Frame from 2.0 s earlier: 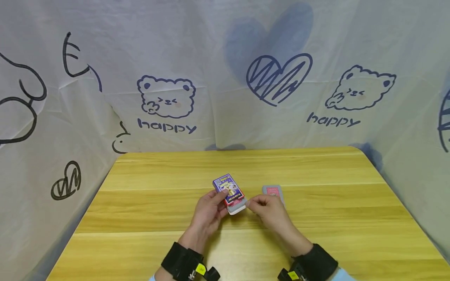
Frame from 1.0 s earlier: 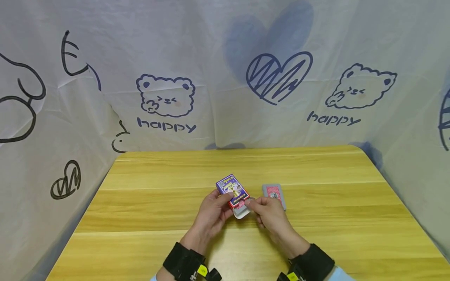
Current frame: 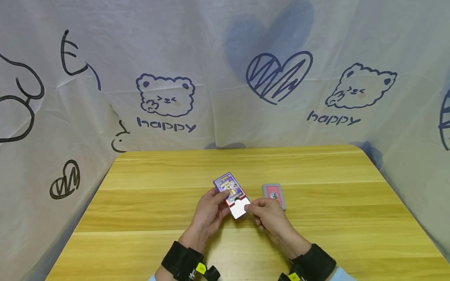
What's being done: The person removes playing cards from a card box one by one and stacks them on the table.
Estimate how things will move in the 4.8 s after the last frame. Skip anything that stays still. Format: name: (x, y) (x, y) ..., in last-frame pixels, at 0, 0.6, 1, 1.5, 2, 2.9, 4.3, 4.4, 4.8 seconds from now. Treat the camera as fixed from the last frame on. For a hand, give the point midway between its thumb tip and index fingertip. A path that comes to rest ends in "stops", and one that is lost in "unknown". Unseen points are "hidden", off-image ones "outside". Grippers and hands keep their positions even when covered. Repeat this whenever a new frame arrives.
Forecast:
purple playing card box: (229, 187) (228, 187) (227, 187) (222, 185) (215, 184) (218, 184) stops
red-backed playing card: (239, 207) (237, 208) (238, 209) (237, 211) (256, 194) (277, 191) (274, 196) stops
left hand: (226, 186) (224, 185) (225, 185) (219, 183) (212, 182) stops
right hand: (243, 205) (244, 204) (244, 206) (244, 210) (263, 198) (281, 195) (280, 200) stops

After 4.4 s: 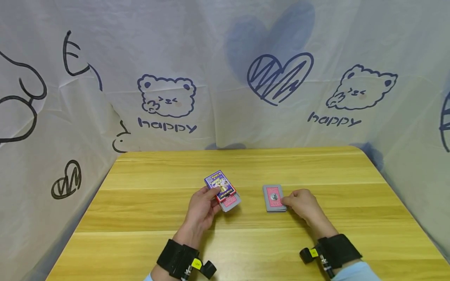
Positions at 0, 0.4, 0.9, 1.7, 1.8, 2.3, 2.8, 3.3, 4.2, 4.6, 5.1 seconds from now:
purple playing card box: (220, 185) (220, 185) (221, 186) (225, 187) (227, 188) (232, 190) (232, 190) (235, 190) (232, 189) (229, 188) (220, 185)
left hand: (216, 182) (216, 182) (217, 182) (221, 184) (223, 184) (229, 187) (229, 187) (231, 187) (229, 187) (226, 185) (217, 182)
right hand: (281, 201) (281, 201) (282, 200) (251, 203) (248, 204) (247, 202) (244, 203) (246, 203) (246, 204) (247, 204) (250, 208)

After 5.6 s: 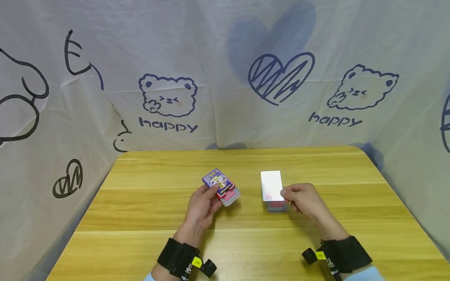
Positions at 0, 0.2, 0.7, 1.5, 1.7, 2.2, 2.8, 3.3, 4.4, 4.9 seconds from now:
purple playing card box: (219, 183) (220, 183) (220, 184) (221, 184) (221, 183) (221, 183) (224, 185) (227, 187) (234, 190) (233, 190)
red-backed playing card: (272, 186) (279, 187) (277, 193) (276, 196) (275, 197) (273, 194) stops
left hand: (215, 181) (216, 181) (217, 181) (217, 181) (216, 181) (216, 181) (219, 182) (224, 184) (230, 187) (229, 186)
right hand: (277, 192) (283, 192) (281, 198) (282, 201) (283, 201) (284, 202) (271, 196) (247, 198) (247, 203) (246, 203)

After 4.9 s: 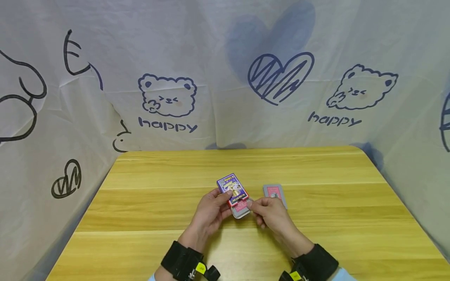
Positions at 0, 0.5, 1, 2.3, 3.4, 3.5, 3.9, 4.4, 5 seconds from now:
purple playing card box: (233, 190) (231, 189) (228, 186) (215, 181) (219, 183) stops
red-backed playing card: (240, 206) (241, 206) (240, 206) (248, 198) (276, 194) stops
left hand: (229, 186) (228, 186) (225, 184) (214, 179) stops
right hand: (246, 203) (247, 203) (246, 205) (259, 198) (282, 198) (281, 199) (282, 201) stops

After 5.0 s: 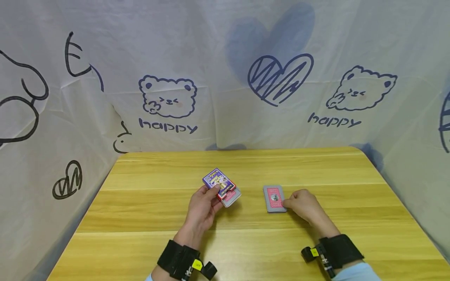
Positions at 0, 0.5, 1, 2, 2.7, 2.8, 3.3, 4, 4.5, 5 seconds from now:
purple playing card box: (219, 183) (221, 185) (227, 188) (232, 190) (233, 191) (233, 191) (231, 189) (228, 188) (229, 188) (223, 186)
left hand: (216, 181) (218, 183) (224, 185) (229, 187) (230, 187) (230, 187) (228, 187) (224, 185) (225, 185) (220, 183)
right hand: (283, 203) (277, 198) (253, 199) (246, 204) (246, 203) (246, 203) (247, 203) (247, 203) (248, 205) (254, 204)

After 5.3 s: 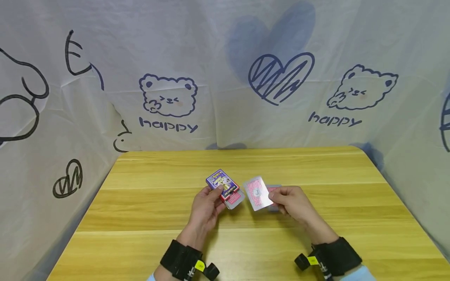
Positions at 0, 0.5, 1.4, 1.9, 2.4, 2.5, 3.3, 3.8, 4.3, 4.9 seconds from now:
purple playing card box: (222, 184) (224, 185) (225, 185) (225, 185) (225, 185) (225, 185) (228, 186) (230, 188) (229, 188) (233, 190)
red-backed playing card: (258, 194) (276, 190) (276, 196) stops
left hand: (219, 182) (220, 182) (221, 183) (221, 182) (221, 183) (221, 183) (224, 184) (226, 184) (225, 185) (230, 187)
right hand: (266, 195) (282, 193) (284, 201) (284, 201) (284, 201) (284, 201) (260, 196) (248, 200) stops

